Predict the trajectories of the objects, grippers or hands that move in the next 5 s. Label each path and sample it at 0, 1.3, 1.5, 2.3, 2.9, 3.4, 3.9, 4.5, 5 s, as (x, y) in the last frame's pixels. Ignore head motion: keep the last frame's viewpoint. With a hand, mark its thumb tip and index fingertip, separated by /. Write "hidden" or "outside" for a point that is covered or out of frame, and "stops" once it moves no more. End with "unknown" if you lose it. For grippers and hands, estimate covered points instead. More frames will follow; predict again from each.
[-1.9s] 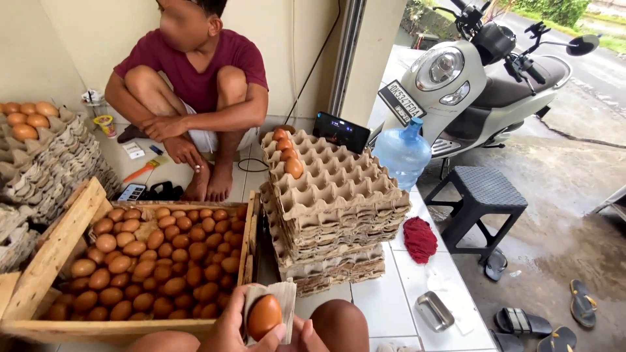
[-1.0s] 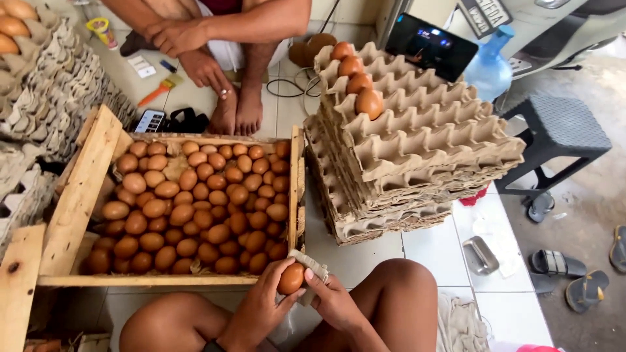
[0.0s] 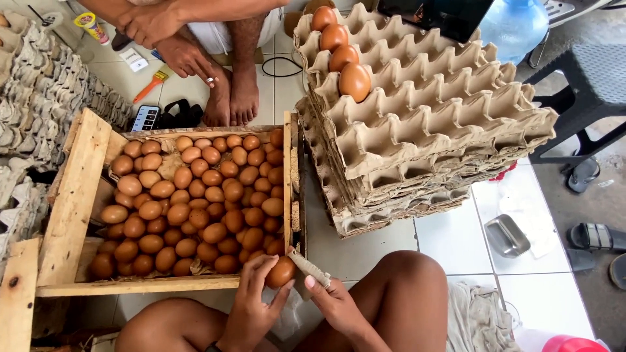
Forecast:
brown egg: (280, 272) (241, 272) (250, 270) (241, 266) (248, 271) (241, 264) (241, 263) (253, 270) (249, 267)
folded beige cleaning pad: (309, 269) (254, 266) (262, 261) stops
left hand: (290, 284)/(277, 259) (253, 279)/(237, 256) (260, 280)/(245, 255) (254, 276)/(234, 251) (257, 281)/(241, 255) (251, 278)/(231, 250) (251, 276)/(232, 251) (263, 283)/(250, 258) (259, 279)/(243, 252)
right hand: (309, 280)/(325, 300) (255, 275)/(247, 249) (261, 269)/(255, 245) (263, 274)/(254, 249) (263, 277)/(252, 254) (261, 278)/(250, 255) (262, 278)/(251, 254) (265, 273)/(255, 249) (264, 274)/(255, 249)

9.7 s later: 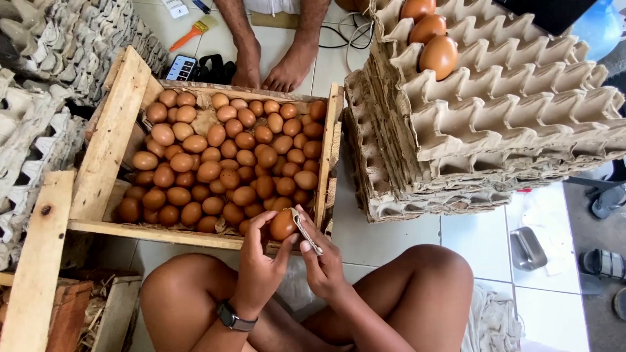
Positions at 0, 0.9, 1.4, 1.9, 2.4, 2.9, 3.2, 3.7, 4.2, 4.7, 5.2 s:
brown egg: (283, 225) (291, 238) (283, 224) (285, 233) (294, 237) (290, 231) (293, 238) (286, 229) (285, 229) (294, 236) (295, 237)
left hand: (294, 237)/(276, 214) (303, 250)/(290, 222) (289, 238)/(277, 210) (297, 244)/(284, 217) (304, 250)/(293, 223) (298, 247)/(283, 215) (303, 250)/(290, 226) (297, 243)/(284, 215) (296, 244)/(280, 217) (301, 250)/(293, 221) (301, 249)/(293, 222)

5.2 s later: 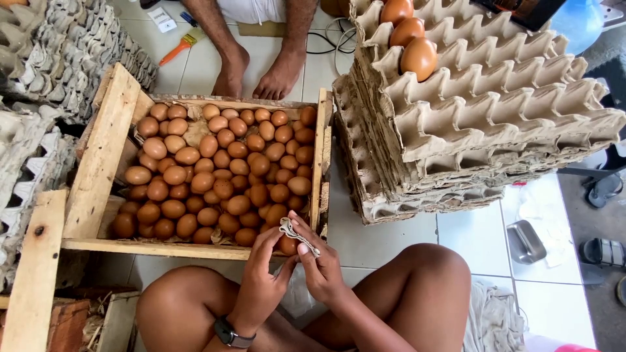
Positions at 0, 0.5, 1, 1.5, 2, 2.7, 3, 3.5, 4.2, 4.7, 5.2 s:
brown egg: (288, 243) (288, 244) (282, 239) (286, 243) (288, 244) (291, 247) (289, 247) (289, 247) (290, 251) (280, 244) (271, 235)
left hand: (295, 256)/(285, 228) (296, 257)/(285, 229) (289, 251)/(276, 223) (295, 256)/(283, 229) (296, 257)/(284, 229) (299, 261)/(288, 231) (298, 259)/(290, 230) (299, 259)/(288, 231) (301, 262)/(290, 234) (288, 254)/(276, 226) (284, 247)/(267, 225)

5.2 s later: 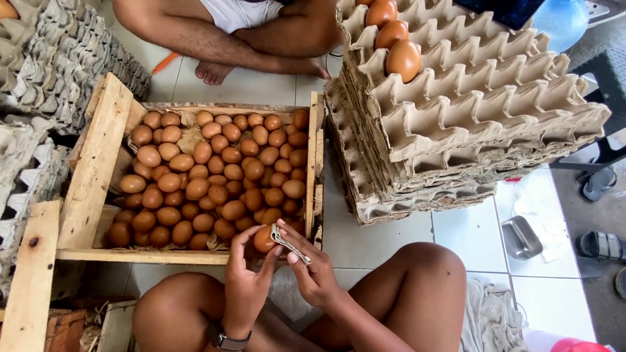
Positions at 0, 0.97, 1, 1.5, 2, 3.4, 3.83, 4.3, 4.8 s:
brown egg: (265, 239) (286, 252) (286, 252) (277, 244) (273, 241) (283, 250) (274, 245) (269, 244) (281, 255)
left hand: (278, 250)/(261, 229) (292, 262)/(280, 234) (294, 263)/(284, 235) (284, 256)/(273, 231) (281, 253)/(265, 230) (292, 260)/(283, 236) (289, 257)/(275, 233) (285, 254)/(263, 229) (294, 263)/(280, 238)

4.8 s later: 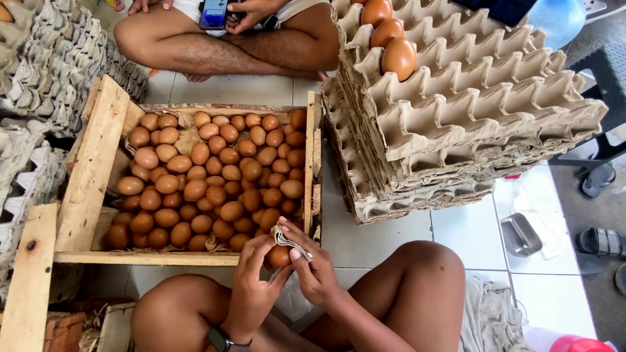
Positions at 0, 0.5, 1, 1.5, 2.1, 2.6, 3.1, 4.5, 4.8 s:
brown egg: (279, 255) (268, 244) (270, 240) (284, 250) (273, 262) (271, 295) hidden hidden hidden
folded beige cleaning pad: (291, 242) (288, 244) (290, 245) (294, 240) (322, 282) (325, 297) (249, 303) (268, 291) (269, 296)
left hand: (292, 264)/(277, 238) (281, 255)/(259, 230) (278, 253)/(263, 225) (290, 262)/(281, 235) (283, 276)/(273, 247) (282, 314)/(274, 274) (240, 278)/(254, 274) (259, 277)/(273, 281) (252, 274)/(269, 281)
right hand: (293, 250)/(281, 228) (291, 254)/(279, 230) (291, 254)/(281, 229) (295, 248)/(284, 225) (331, 277)/(312, 276) (340, 271)/(319, 270) (246, 320)/(249, 282) (274, 302)/(264, 274) (274, 314)/(271, 283)

